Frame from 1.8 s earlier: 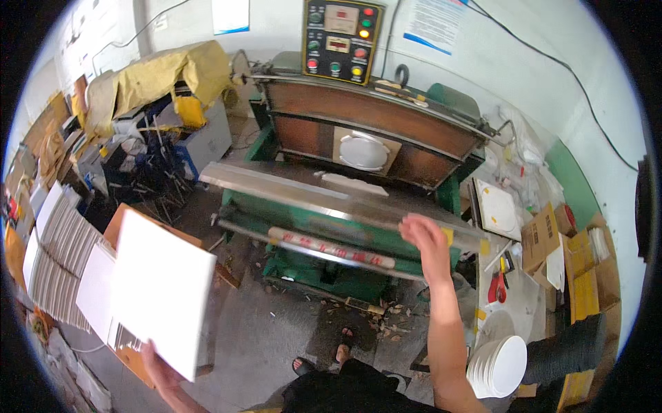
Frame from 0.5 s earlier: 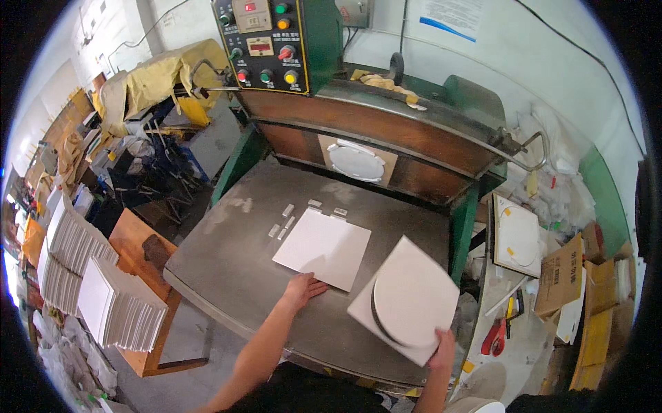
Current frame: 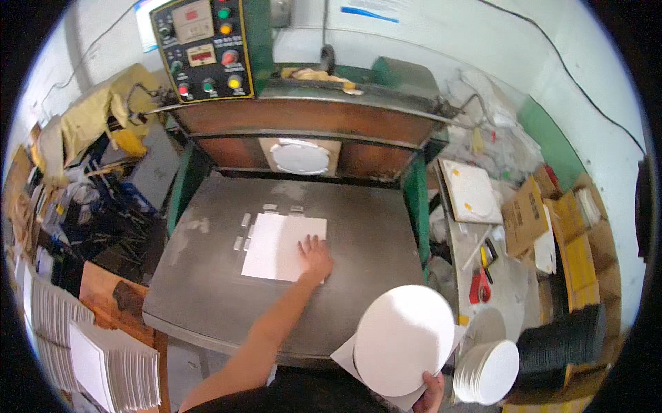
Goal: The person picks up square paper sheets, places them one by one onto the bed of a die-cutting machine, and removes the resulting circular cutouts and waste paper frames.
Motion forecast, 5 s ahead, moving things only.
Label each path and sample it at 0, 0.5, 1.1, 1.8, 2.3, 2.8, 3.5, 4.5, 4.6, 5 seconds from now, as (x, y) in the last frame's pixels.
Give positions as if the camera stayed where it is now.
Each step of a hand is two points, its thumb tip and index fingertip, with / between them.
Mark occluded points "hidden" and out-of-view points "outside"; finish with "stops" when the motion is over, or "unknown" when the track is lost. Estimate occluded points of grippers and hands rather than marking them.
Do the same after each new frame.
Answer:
white paper sheet with round cutout: (403, 340) (415, 362) (497, 364) stops
white paper sheet with round cutout: (284, 247) (291, 250) (291, 250) hidden hidden hidden hidden (321, 220) (334, 221) (410, 311)
white paper sheet with round cutout: (89, 363) (89, 363) (89, 363) (89, 363) (89, 363) (95, 376) (144, 343) (278, 280) (278, 271) (288, 249)
white paper waste frame: (344, 356) outside outside hidden hidden hidden hidden hidden hidden hidden
left hand: (328, 256)/(321, 240) (394, 352)/(400, 340) (486, 366)/(488, 355) (376, 354)/(375, 346) (113, 408)/(113, 412) outside (132, 387)/(135, 371) (282, 309)/(283, 300) (282, 298)/(284, 290) (310, 278)/(296, 266)
right hand: (427, 373)/(426, 363) (423, 401)/(421, 395) outside (416, 405)/(414, 405) (363, 376)/(363, 373) (351, 377)/(353, 375) (331, 371)/(320, 359) (359, 239)/(354, 233) (373, 243)/(369, 236) (440, 339)/(442, 327)

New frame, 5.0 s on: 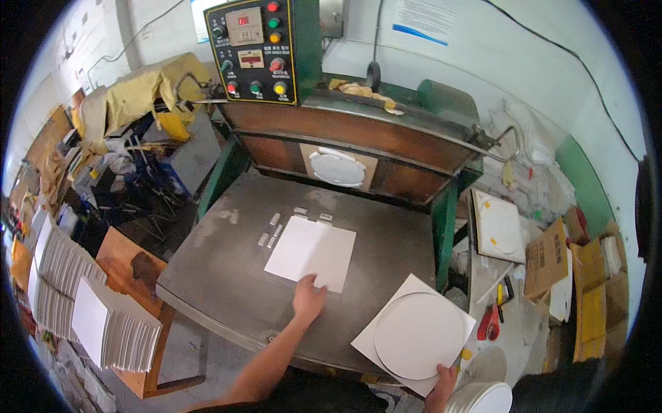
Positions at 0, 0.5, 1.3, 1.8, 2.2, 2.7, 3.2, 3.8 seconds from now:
white paper sheet with round cutout: (416, 335) (399, 377) (478, 410) (485, 408) (490, 408) stops
white paper sheet with round cutout: (311, 253) (308, 252) (346, 297) (346, 297) hidden hidden hidden hidden
white paper sheet with round cutout: (88, 320) (88, 320) (88, 320) (88, 320) (88, 320) (88, 320) (86, 328) (89, 346)
left hand: (327, 285)/(316, 271) (357, 276)/(354, 263) (459, 392)/(465, 385) (475, 396)/(477, 388) (417, 395)/(420, 388) (113, 366)/(106, 365) (103, 368)/(100, 365) (96, 375)/(98, 369)
right hand: (440, 368)/(444, 356) outside outside outside outside (386, 408)/(384, 409) (342, 378)/(344, 378) (322, 377)/(325, 373)

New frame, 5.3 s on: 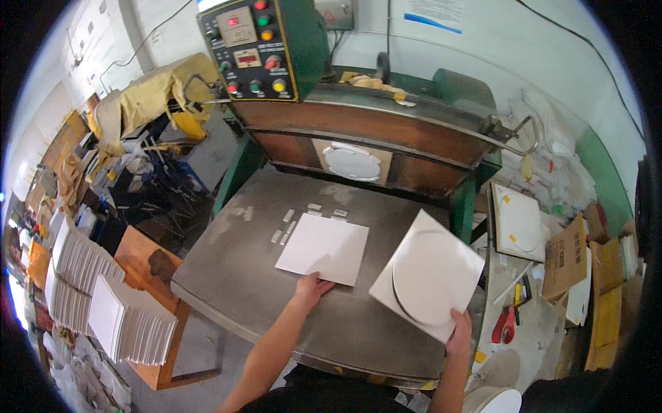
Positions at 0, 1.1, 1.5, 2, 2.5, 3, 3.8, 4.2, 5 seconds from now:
white paper sheet with round cutout: (429, 276) (401, 382) (384, 393) (450, 411) (485, 411) (499, 407) stops
white paper sheet with round cutout: (104, 315) (104, 315) (104, 315) (104, 315) (104, 315) (104, 315) (105, 315) (104, 336) (274, 340)
left hand: (317, 274)/(322, 272) (376, 340)/(384, 333) (366, 372)/(372, 362) (436, 408)/(445, 392) (476, 411)/(479, 402) (412, 402)/(415, 393) (113, 349)/(113, 348) (117, 385)/(120, 380) (252, 366)/(254, 355)
right hand: (452, 311)/(451, 301) outside outside outside outside outside (339, 374)/(343, 374) (316, 341)/(300, 338) (347, 247)/(347, 248)

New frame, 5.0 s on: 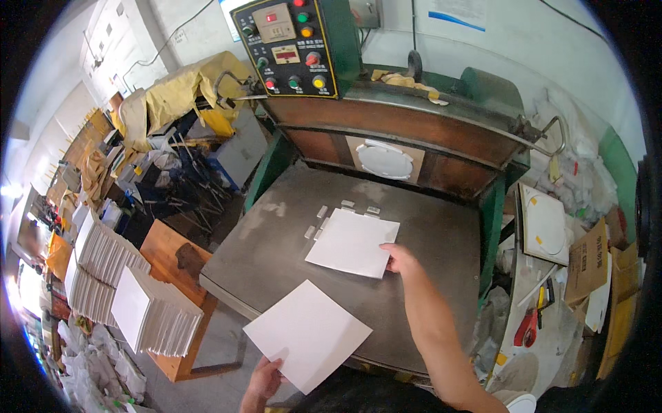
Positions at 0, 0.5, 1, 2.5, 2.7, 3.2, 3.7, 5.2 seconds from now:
white paper sheet with round cutout: (353, 243) (444, 238) (457, 352) outside outside outside outside outside
white paper sheet with round cutout: (307, 335) (355, 255) (354, 244) (439, 325) hidden hidden hidden (363, 241)
white paper sheet with round cutout: (128, 307) (128, 307) (128, 307) (128, 307) (128, 307) (128, 307) (128, 307) (233, 347)
left hand: (280, 360)/(282, 349) (347, 284)/(350, 277) (387, 267)/(379, 250) outside outside (500, 406)/(503, 398) (343, 359)/(344, 349) (209, 377)/(213, 365)
right hand: (381, 245)/(380, 245) (474, 267)/(472, 260) (484, 378)/(489, 369) outside outside outside (413, 403)/(409, 406) (397, 246)/(396, 246)

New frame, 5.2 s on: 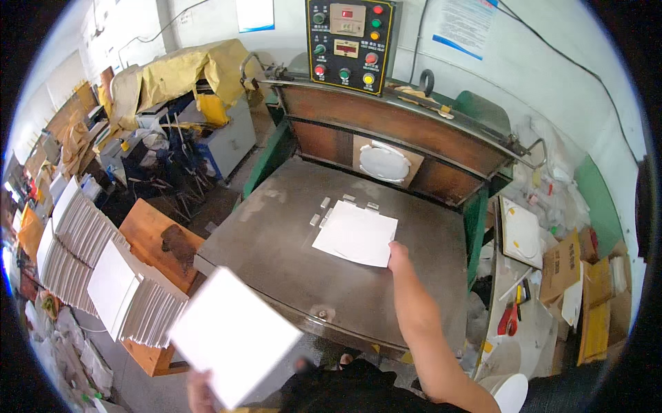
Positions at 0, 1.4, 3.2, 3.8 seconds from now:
white paper sheet with round cutout: (356, 234) (457, 356) hidden hidden
white paper sheet with round cutout: (234, 337) (353, 234) hidden hidden
left hand: (208, 372)/(208, 359) (388, 251)/(383, 236) (361, 350)/(361, 340) (116, 325)/(115, 329)
right hand: (387, 240)/(386, 241) (473, 384)/(476, 375) (407, 407)/(407, 407) (376, 374)/(378, 372)

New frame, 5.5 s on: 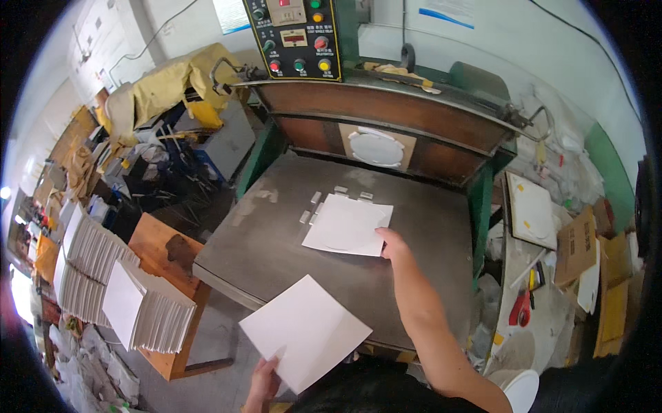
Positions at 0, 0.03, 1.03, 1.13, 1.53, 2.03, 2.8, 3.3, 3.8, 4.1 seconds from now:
white paper sheet with round cutout: (349, 225) (359, 220) (448, 338) (449, 348) (431, 380) outside (501, 396) (502, 387) (510, 398) hidden
square white paper sheet: (305, 332) (316, 324) (356, 225) (357, 224) (364, 229) (364, 229) hidden hidden hidden hidden
left hand: (280, 355)/(282, 343) (285, 353)/(287, 341) (393, 245)/(387, 224) (396, 244)/(393, 224) (432, 327)/(438, 325) (436, 392)/(438, 388) (501, 397)/(505, 393) (507, 389)/(508, 386) (367, 347)/(368, 339) (135, 340)/(133, 342)
right hand: (385, 227)/(384, 229) (385, 225)/(384, 226) (467, 372)/(475, 360) (466, 389)/(474, 377) outside outside outside outside (429, 397)/(423, 395) (401, 380)/(401, 382)

